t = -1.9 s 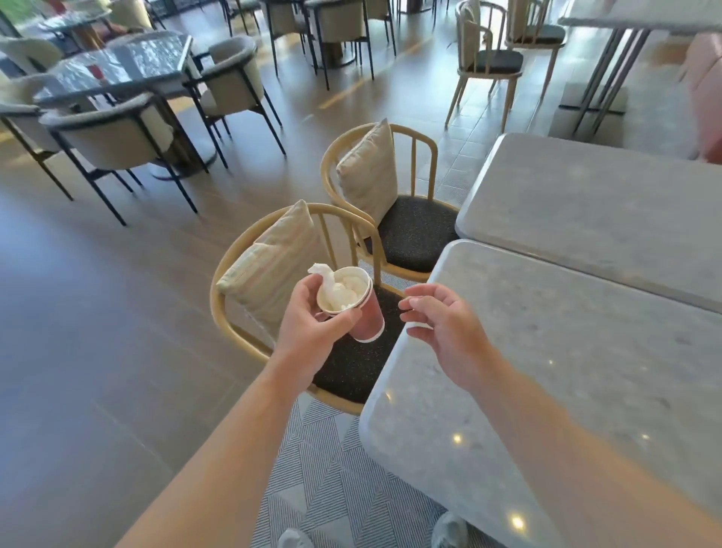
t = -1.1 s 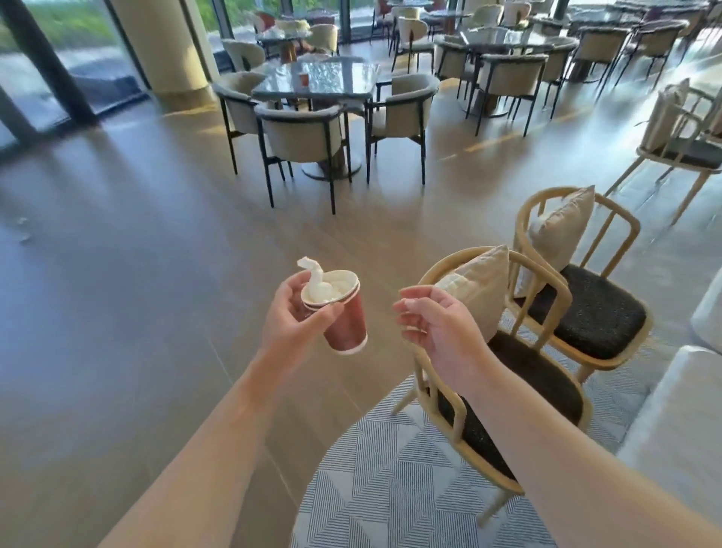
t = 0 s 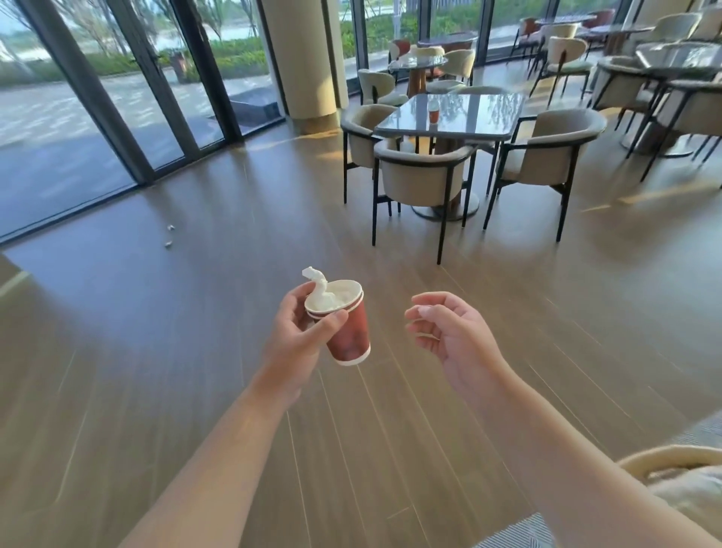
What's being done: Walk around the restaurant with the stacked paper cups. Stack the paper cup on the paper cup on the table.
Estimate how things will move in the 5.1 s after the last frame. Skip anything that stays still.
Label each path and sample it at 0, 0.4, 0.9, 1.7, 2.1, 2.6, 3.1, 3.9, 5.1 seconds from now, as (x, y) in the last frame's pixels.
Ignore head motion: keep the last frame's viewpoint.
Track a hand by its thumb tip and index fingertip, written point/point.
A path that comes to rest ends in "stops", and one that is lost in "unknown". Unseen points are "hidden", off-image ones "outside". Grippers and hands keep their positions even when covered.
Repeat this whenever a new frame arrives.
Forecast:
stacked red paper cups with tissue: (341, 321) (330, 278) (291, 211) (331, 159) (356, 130) (355, 118) (345, 99) (381, 86) (418, 78)
left hand: (343, 316)/(325, 284) (329, 273)/(317, 254) (292, 208)/(286, 198) (331, 153)/(328, 150) (357, 124)/(352, 122) (353, 111)/(350, 113) (344, 92)/(344, 93) (380, 77)/(379, 82) (417, 76)/(417, 77)
right hand: (417, 314)/(413, 302) (395, 277)/(390, 269) (335, 205)/(330, 199) (370, 157)/(367, 153) (388, 130)/(386, 125) (385, 116)/(383, 113) (369, 97)/(368, 94) (400, 85)/(399, 84) (429, 79)/(428, 76)

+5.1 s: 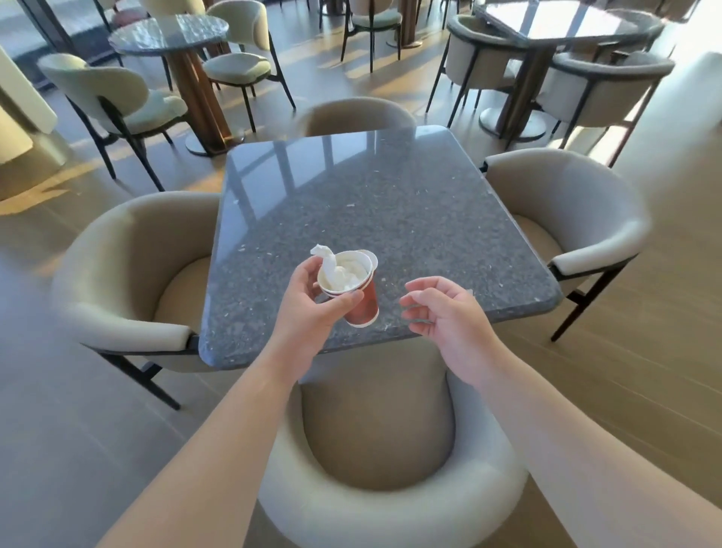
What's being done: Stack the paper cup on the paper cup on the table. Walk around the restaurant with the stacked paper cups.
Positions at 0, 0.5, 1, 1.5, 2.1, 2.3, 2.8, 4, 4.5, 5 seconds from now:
stacked red paper cups with tissue: (351, 285) (359, 250) (358, 227) (361, 256) (360, 258) (358, 252) (373, 231) outside outside outside
red paper cup: (371, 260) (371, 260) (371, 260) (371, 260) (370, 277) (369, 273) (382, 258) outside outside outside
left hand: (360, 297)/(329, 259) (366, 260)/(345, 235) (370, 234)/(343, 216) (374, 265)/(347, 247) (372, 266)/(349, 250) (368, 262)/(344, 244) (383, 242)/(361, 219) outside outside outside
right hand: (412, 295)/(407, 287) (412, 271)/(407, 263) (410, 247)/(405, 240) (402, 250)/(397, 245) (401, 248)/(396, 243) (402, 245)/(396, 240) (419, 243)/(414, 236) outside outside outside

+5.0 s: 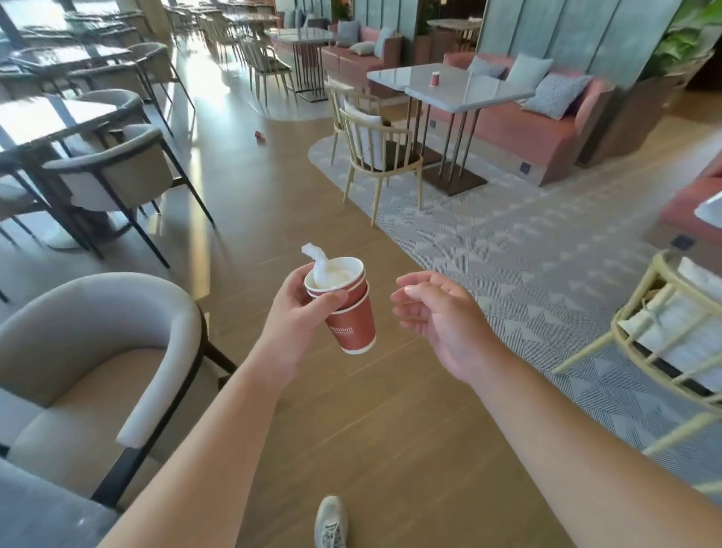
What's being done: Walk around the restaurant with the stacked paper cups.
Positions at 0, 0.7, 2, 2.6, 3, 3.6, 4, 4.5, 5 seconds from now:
stacked red paper cups with tissue: (338, 286) (326, 183) (404, 109) (405, 75) (417, 74) (456, 58) (457, 47) (443, 45) (433, 38)
red paper cup: (352, 327) (330, 209) (407, 123) (405, 88) (417, 85) (456, 68) (457, 57) (444, 53) (434, 45)
left hand: (345, 298)/(333, 271) (326, 183)/(325, 178) (407, 106)/(402, 109) (406, 72)/(405, 76) (419, 71)/(417, 74) (457, 60)/(455, 57) (460, 44)/(455, 48) (446, 42)/(442, 46) (435, 36)/(432, 39)
right hand: (406, 292)/(398, 284) (373, 189)/(367, 182) (435, 108)/(432, 105) (427, 74)/(424, 72) (439, 75)/(437, 72) (477, 52)/(476, 50) (476, 49)/(474, 46) (458, 46)/(456, 43) (448, 33)/(446, 33)

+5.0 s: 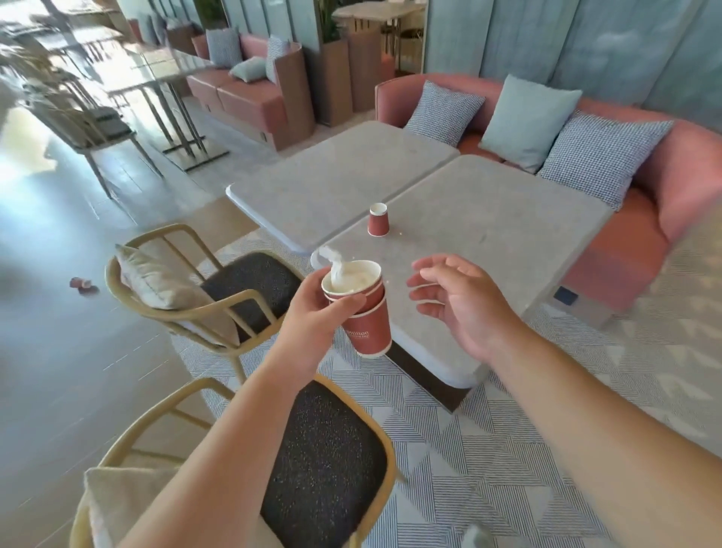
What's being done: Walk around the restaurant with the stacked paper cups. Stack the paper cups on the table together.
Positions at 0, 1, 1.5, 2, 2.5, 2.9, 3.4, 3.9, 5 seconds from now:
stacked red paper cups with tissue: (355, 289) (381, 200) (367, 206) (367, 208) (366, 209) (351, 195) (357, 155) (369, 164) (269, 277)
red paper cup: (368, 330) (394, 217) (381, 222) (381, 223) (380, 224) (369, 210) (377, 170) (382, 175) (291, 288)
red paper cup: (378, 220) (378, 220) (379, 219) (373, 228) (370, 233) (372, 233) (383, 218) (376, 212) (291, 322)
left hand: (365, 302)/(350, 273) (389, 201)/(373, 196) (376, 206)/(359, 209) (376, 208)/(359, 210) (374, 208)/(356, 210) (359, 193)/(344, 197) (370, 153)/(348, 159) (381, 167)/(357, 166) (296, 274)/(244, 278)
right hand: (422, 273)/(411, 267) (419, 189)/(414, 186) (388, 202)/(387, 195) (377, 217)/(378, 212) (375, 216)/(377, 212) (385, 202)/(392, 207) (402, 196)/(395, 203) (395, 191)/(378, 204) (314, 224)/(304, 231)

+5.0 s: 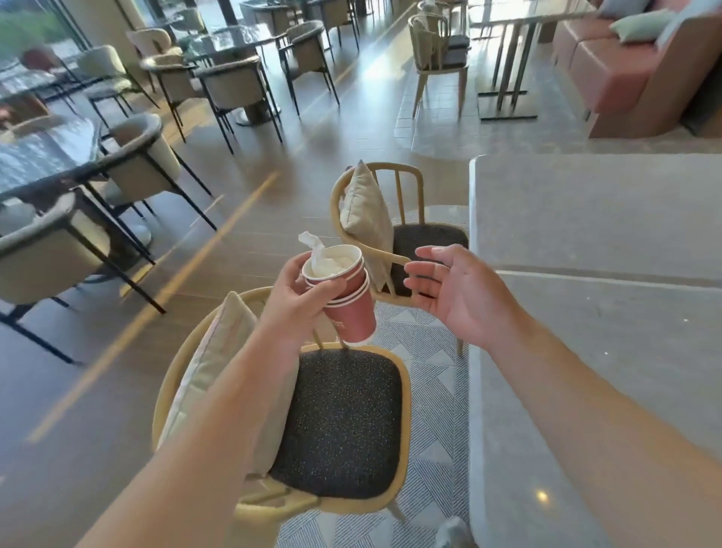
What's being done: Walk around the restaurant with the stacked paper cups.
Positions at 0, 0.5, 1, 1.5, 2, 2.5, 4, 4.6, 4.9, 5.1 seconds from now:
stacked red paper cups with tissue: (336, 273) outside outside outside hidden hidden hidden hidden hidden hidden
red paper cup: (346, 297) outside outside outside outside hidden hidden hidden hidden hidden
red paper cup: (353, 320) (20, 489) outside outside outside hidden hidden hidden hidden hidden
left hand: (348, 291)/(329, 257) outside outside outside unknown
right hand: (429, 254)/(414, 254) (103, 392)/(86, 392) outside outside outside unknown

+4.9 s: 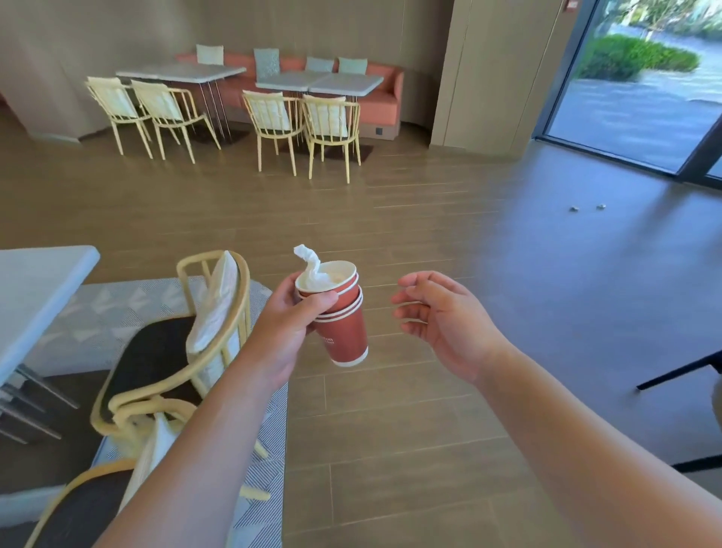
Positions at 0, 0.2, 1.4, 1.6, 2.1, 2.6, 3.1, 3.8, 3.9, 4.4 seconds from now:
stacked red paper cups with tissue: (329, 288) (317, 244) (352, 123) (331, 126) (265, 103) (222, 102) (206, 84) (172, 78) (164, 79) (132, 68)
red paper cup: (338, 313) (325, 266) (358, 134) (337, 136) (271, 112) (229, 110) (212, 91) (178, 84) (171, 84) (138, 74)
red paper cup: (345, 339) (331, 288) (363, 145) (343, 146) (276, 120) (234, 117) (217, 97) (184, 89) (176, 90) (143, 79)
left hand: (335, 297)/(329, 277) (323, 250)/(317, 235) (359, 121)/(346, 121) (337, 123)/(326, 125) (269, 101)/(262, 103) (226, 100)/(218, 101) (210, 81)/(200, 85) (176, 76)/(168, 80) (168, 76)/(161, 81) (135, 66)/(129, 69)
right hand: (407, 292)/(401, 284) (384, 251)/(378, 241) (383, 122)/(378, 119) (363, 122)/(358, 121) (291, 103)/(288, 99) (246, 101)/(243, 97) (223, 84)/(219, 80) (192, 82)/(187, 79) (185, 82)/(180, 80) (151, 69)/(147, 66)

